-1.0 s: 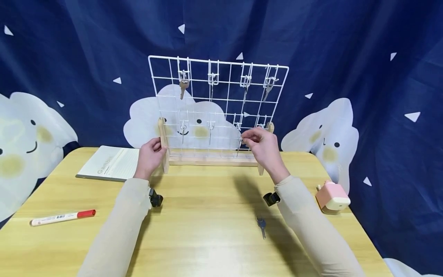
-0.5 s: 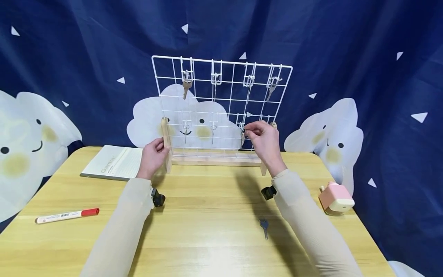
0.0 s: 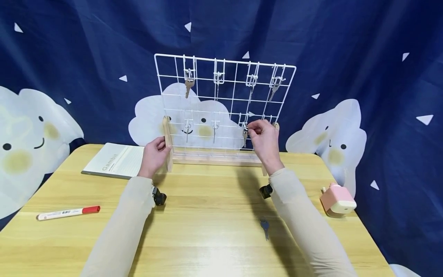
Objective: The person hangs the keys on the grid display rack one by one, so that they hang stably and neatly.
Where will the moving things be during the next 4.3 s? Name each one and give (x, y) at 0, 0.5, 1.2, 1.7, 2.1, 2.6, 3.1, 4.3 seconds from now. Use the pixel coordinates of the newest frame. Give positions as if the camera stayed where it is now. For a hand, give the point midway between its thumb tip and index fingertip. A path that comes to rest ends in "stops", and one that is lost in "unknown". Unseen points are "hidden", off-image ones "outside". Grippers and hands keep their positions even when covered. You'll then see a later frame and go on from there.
silver key on a ring: (265, 228) (265, 228) (265, 228) (265, 228) (265, 228) (265, 228) (264, 229) (261, 217)
right hand: (248, 128) (249, 132) (252, 159) (252, 197) (259, 213) (261, 224) (263, 224) (262, 211)

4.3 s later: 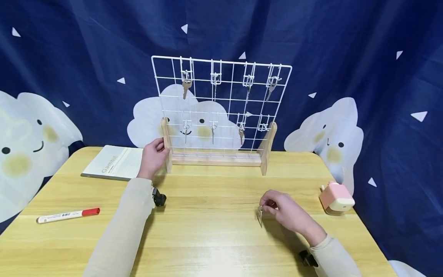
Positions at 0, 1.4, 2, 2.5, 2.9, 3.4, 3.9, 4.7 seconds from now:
silver key on a ring: (260, 216) (261, 185) (261, 176) (263, 172) (263, 158) (267, 145) (269, 139) (267, 139)
right hand: (261, 210) (263, 178) (264, 168) (265, 163) (265, 151) (270, 138) (271, 130) (270, 131)

